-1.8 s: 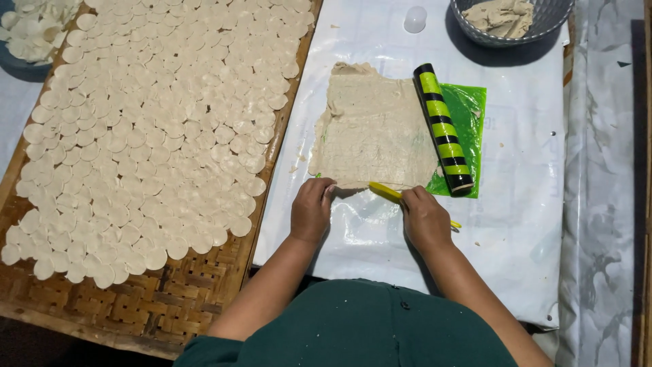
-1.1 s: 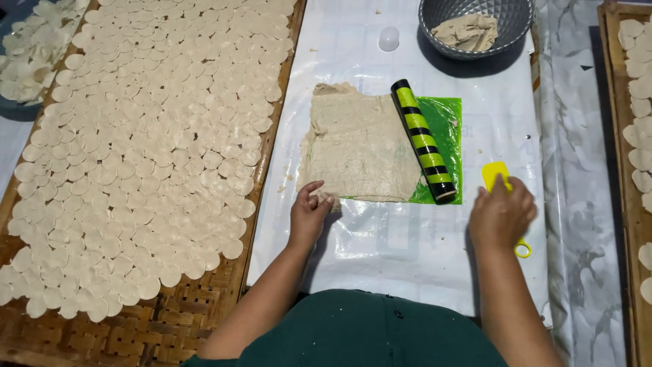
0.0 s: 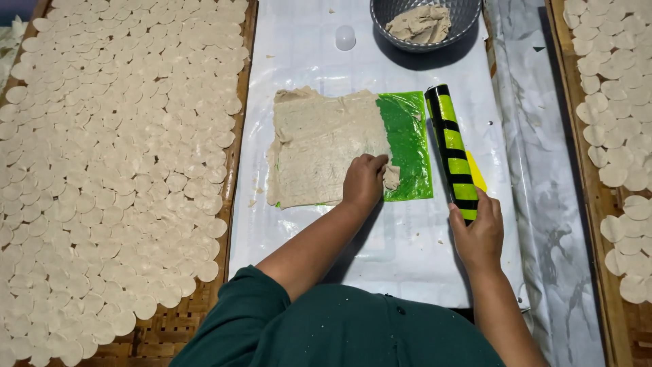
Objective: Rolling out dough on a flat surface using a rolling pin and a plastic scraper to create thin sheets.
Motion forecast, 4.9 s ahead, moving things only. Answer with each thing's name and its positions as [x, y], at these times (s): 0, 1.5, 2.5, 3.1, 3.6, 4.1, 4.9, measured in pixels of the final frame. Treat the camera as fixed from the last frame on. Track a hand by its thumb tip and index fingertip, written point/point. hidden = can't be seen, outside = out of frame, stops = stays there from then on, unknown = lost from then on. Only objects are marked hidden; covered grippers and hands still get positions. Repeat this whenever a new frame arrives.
black and green striped rolling pin: [453, 155] [374, 229] [373, 157] [374, 172] [369, 191] [381, 194] [368, 183]
yellow plastic scraper: [478, 180] [445, 175] [468, 174] [468, 174] [468, 174] [464, 160] [307, 90]
left hand: [382, 170]/[387, 159] [341, 236]/[339, 211] [349, 129]/[338, 105] [351, 157]/[341, 134] [343, 195]/[339, 164] [341, 208]/[338, 178] [302, 152]/[297, 138]
right hand: [451, 207]/[475, 188] [449, 193]/[440, 170] [393, 126]/[398, 104] [394, 160]/[414, 131] [399, 207]/[406, 176] [469, 177]/[462, 155] [308, 99]/[311, 97]

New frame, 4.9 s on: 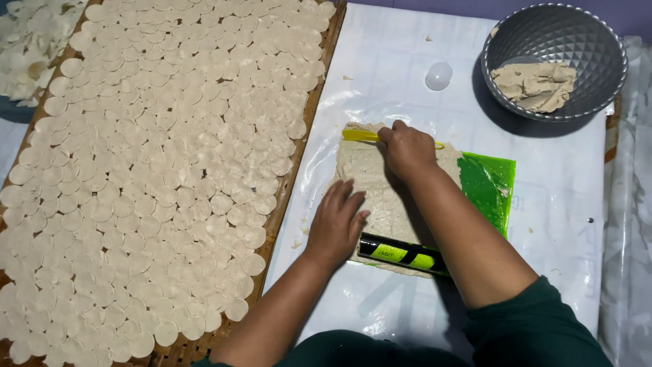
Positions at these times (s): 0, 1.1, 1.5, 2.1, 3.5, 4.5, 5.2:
black and green striped rolling pin: [433, 262] [433, 262] [433, 262] [433, 262] [458, 210] [452, 241] [447, 195]
yellow plastic scraper: [385, 139] [568, 250] [571, 264] outside outside stops
strip of dough: [362, 127] [416, 140] [463, 197] [470, 214] hidden hidden hidden
left hand: [369, 214]/[363, 193] [407, 142]/[410, 126] [465, 202]/[461, 187] [459, 223]/[461, 194] [446, 198]/[439, 178] [423, 255]/[417, 220] [426, 158]/[417, 131]
right hand: [380, 144]/[383, 142] [566, 254]/[570, 250] [567, 270]/[572, 259] [647, 299]/outside [490, 202]/[500, 180] [481, 264]/[514, 231] [480, 167]/[506, 146]

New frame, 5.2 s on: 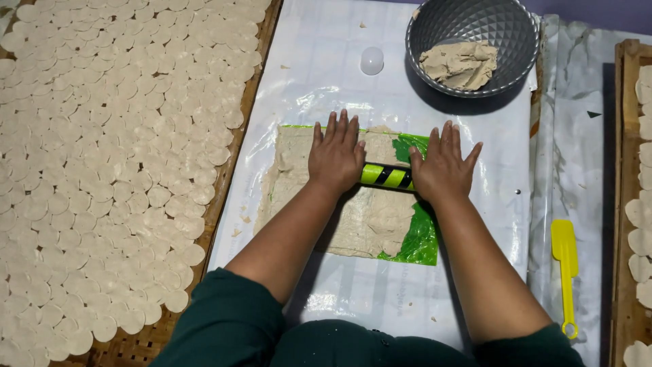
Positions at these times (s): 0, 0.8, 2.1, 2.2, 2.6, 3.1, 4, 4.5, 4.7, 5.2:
black and green striped rolling pin: [389, 177] [388, 204] [392, 205] [391, 214] [384, 246] [388, 226] [398, 165] [389, 202] [390, 182] [394, 153]
left hand: [362, 141]/[355, 116] [356, 203]/[350, 174] [362, 168]/[346, 136] [356, 184]/[344, 152] [345, 253]/[337, 222] [328, 236]/[339, 211] [370, 119]/[356, 87] [353, 203]/[342, 169] [363, 167]/[349, 136] [370, 105]/[349, 76]
right hand: [414, 148]/[438, 128] [415, 207]/[439, 177] [427, 171]/[441, 148] [424, 189]/[438, 163] [412, 257]/[435, 226] [436, 249]/[434, 224] [434, 122]/[447, 112] [407, 215]/[438, 183] [413, 177]/[434, 150] [421, 114]/[439, 103]

